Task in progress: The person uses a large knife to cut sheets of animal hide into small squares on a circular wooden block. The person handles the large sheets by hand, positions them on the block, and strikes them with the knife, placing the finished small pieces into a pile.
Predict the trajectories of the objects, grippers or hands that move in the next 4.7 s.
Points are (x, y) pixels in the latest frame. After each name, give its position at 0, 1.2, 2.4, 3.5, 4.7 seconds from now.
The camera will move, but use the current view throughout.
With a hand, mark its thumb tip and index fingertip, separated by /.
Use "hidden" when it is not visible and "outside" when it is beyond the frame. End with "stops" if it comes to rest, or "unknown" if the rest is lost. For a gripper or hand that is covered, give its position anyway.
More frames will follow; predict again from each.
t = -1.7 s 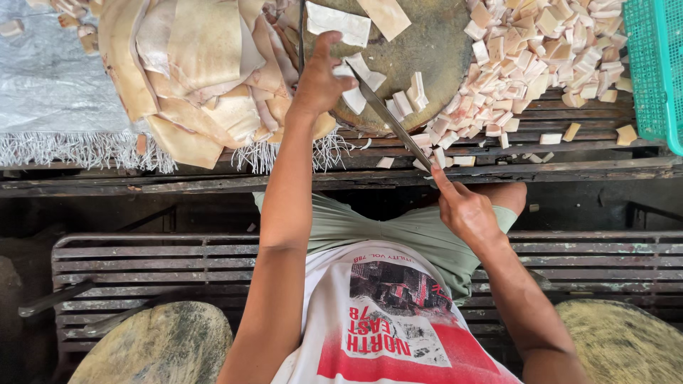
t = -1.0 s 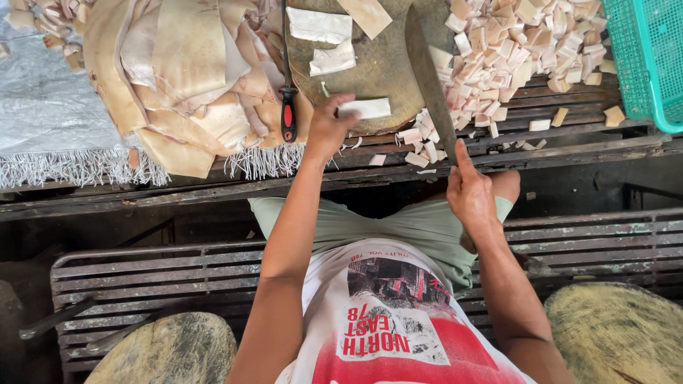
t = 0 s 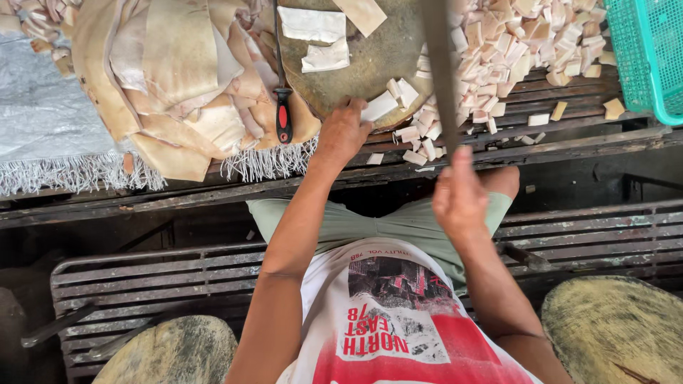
large knife: (442, 80) (393, 121) (467, 81) (393, 108) (422, 85)
notched white hide strip: (326, 57) (331, 60) (383, 108) hidden hidden
wide white hide strip: (312, 25) (312, 25) (312, 25) (322, 31) (381, 114)
left hand: (369, 126)/(363, 108) (328, 72)/(313, 39) (376, 125)/(373, 119) (306, 49)/(303, 9) (349, 139)/(363, 123)
right hand: (448, 173)/(464, 149) (433, 200)/(435, 167) (475, 175)/(490, 148) (435, 197)/(437, 162) (454, 175)/(460, 140)

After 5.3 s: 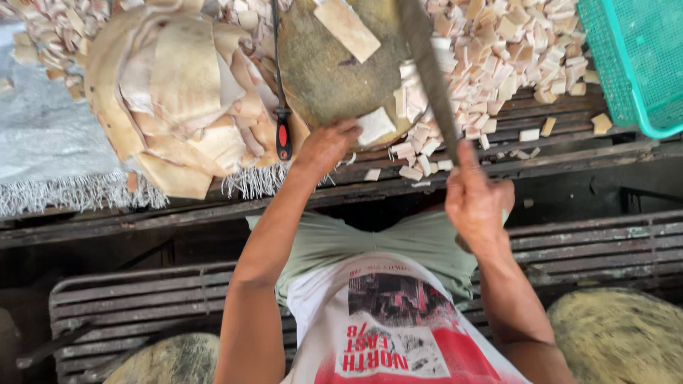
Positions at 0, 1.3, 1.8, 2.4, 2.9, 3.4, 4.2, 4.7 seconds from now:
large knife: (431, 80) (373, 129) (422, 94) (408, 96) (397, 95) (383, 103) (447, 81) (432, 81)
tan hide strip: (348, 29) (348, 29) (358, 34) (379, 109) (373, 115) (370, 123) stops
left hand: (344, 143)/(357, 131) (285, 45)/(295, 16) (335, 38)/(345, 30) (373, 128)/(367, 104) (352, 148)/(350, 123) (340, 144)/(350, 130) (341, 136)/(353, 127) (343, 133)/(353, 126)
right hand: (458, 174)/(467, 145) (421, 197)/(424, 165) (448, 171)/(456, 142) (434, 179)/(442, 145) (431, 182)/(432, 148) (426, 187)/(422, 155) (462, 174)/(473, 149) (455, 183)/(470, 152)

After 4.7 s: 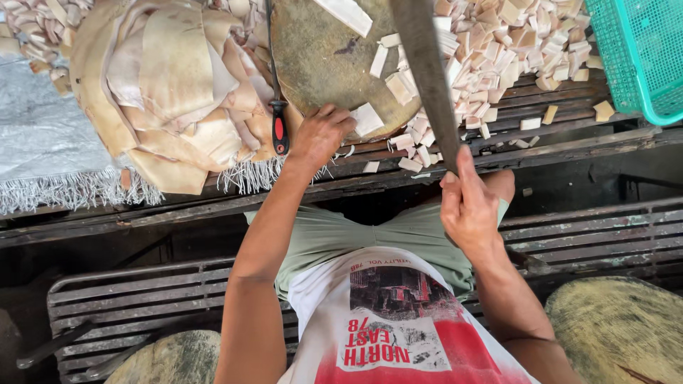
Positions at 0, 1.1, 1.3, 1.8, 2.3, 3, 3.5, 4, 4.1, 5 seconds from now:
large knife: (430, 80) (410, 69) (409, 71) (418, 81) (411, 92) (453, 88) (445, 86) (431, 90) (370, 105) (460, 26)
long white hide strip: (346, 13) (351, 8) (353, 13) (380, 114) (372, 126) (360, 128) (361, 123) (362, 126) (362, 126) hidden
left hand: (341, 133)/(351, 125) (316, 9)/outside (331, 42)/(330, 4) (356, 142)/(358, 109) (340, 151)/(345, 134) (332, 143)/(342, 133) (340, 139)/(348, 129) (344, 137)/(351, 129) (344, 137)/(351, 128) (422, 93)/(429, 65)
right hand: (454, 182)/(469, 151) (447, 151)/(447, 118) (448, 152)/(447, 120) (447, 169)/(453, 138) (445, 177)/(449, 144) (463, 174)/(474, 148) (457, 177)/(468, 149) (448, 182)/(463, 158) (419, 192)/(414, 159) (495, 105)/(495, 75)

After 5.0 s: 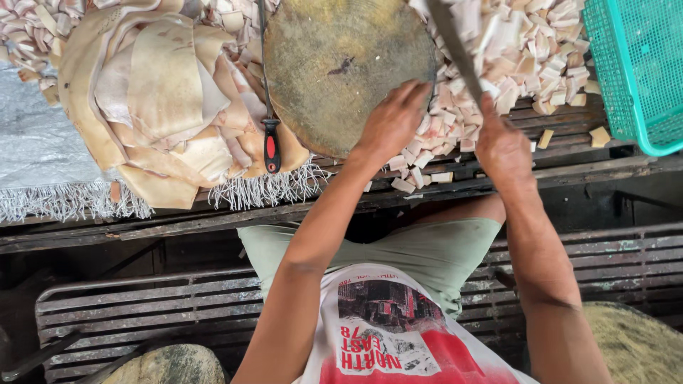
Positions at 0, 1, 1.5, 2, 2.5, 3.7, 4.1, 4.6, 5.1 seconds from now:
large knife: (457, 48) (198, 80) (321, 64) (403, 108) (416, 100) (375, 105) (565, 156) (393, 106) (394, 96)
large hide sheet: (164, 80) (155, 74) (228, 73) (383, 108) (357, 122) (372, 115) stops
left hand: (417, 111)/(425, 84) (196, 112)/(143, 84) (216, 93)/(223, 76) (366, 136)/(334, 103) (316, 124)/(307, 113) (334, 116)/(334, 115) (332, 120)/(328, 116) (341, 116)/(341, 112) (328, 115)/(314, 105)
right hand: (489, 125)/(489, 96) (246, 130)/(237, 97) (347, 140)/(355, 97) (426, 184)/(434, 154) (435, 177)/(444, 142) (415, 185)/(412, 153) (489, 191)/(547, 183) (423, 188)/(425, 157) (429, 181)/(431, 149)

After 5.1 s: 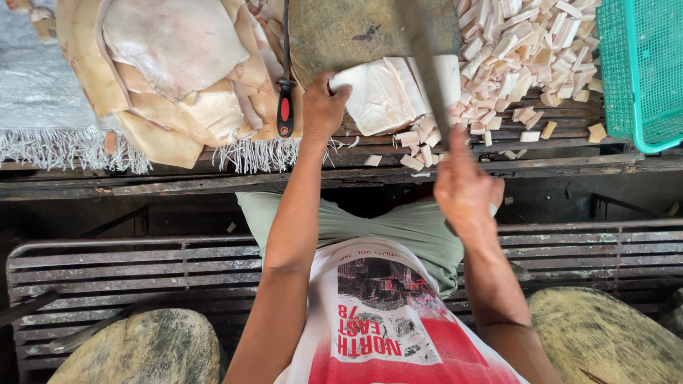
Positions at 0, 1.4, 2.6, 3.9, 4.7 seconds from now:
large knife: (428, 69) (570, 96) (480, 81) (506, 89) (420, 80)
bunch of hide strips: hidden hidden (393, 108) (336, 18) (336, 18)
squarish white hide piece: hidden hidden (442, 79) (459, 84) (387, 102)
left hand: (348, 86)/(333, 74) (328, 90)/(309, 75) (369, 120)/(402, 87) (460, 78)/(467, 62) (368, 84)/(362, 73)
right hand: (450, 161)/(461, 127) (471, 177)/(518, 172) (465, 163)/(487, 134) (479, 171)/(501, 143) (450, 172)/(459, 137)

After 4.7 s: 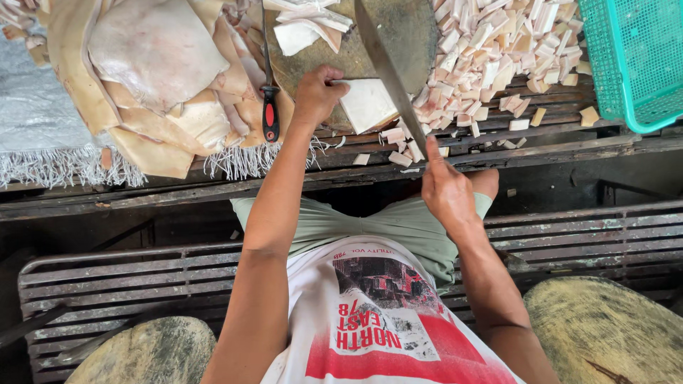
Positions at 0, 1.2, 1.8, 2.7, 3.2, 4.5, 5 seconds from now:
large knife: (392, 80) (379, 95) (398, 83) (453, 78) (453, 82) (488, 80) (448, 83)
squarish white hide piece: (368, 103) (354, 103) (354, 115) (368, 108) (367, 109) hidden hidden
short white hide strip: hidden (402, 79) (402, 79) (402, 79) (402, 79) (437, 47) (415, 24)
left hand: (346, 87)/(341, 76) (334, 89)/(329, 77) (339, 132)/(331, 116) (357, 128)/(353, 120) (362, 127)/(358, 120) (409, 63)/(403, 35) (385, 35)/(383, 12)
right hand: (430, 169)/(435, 133) (417, 176)/(417, 143) (427, 170)/(431, 137) (452, 170)/(471, 143) (455, 173)/(471, 150) (477, 158)/(495, 128) (454, 181)/(467, 150)

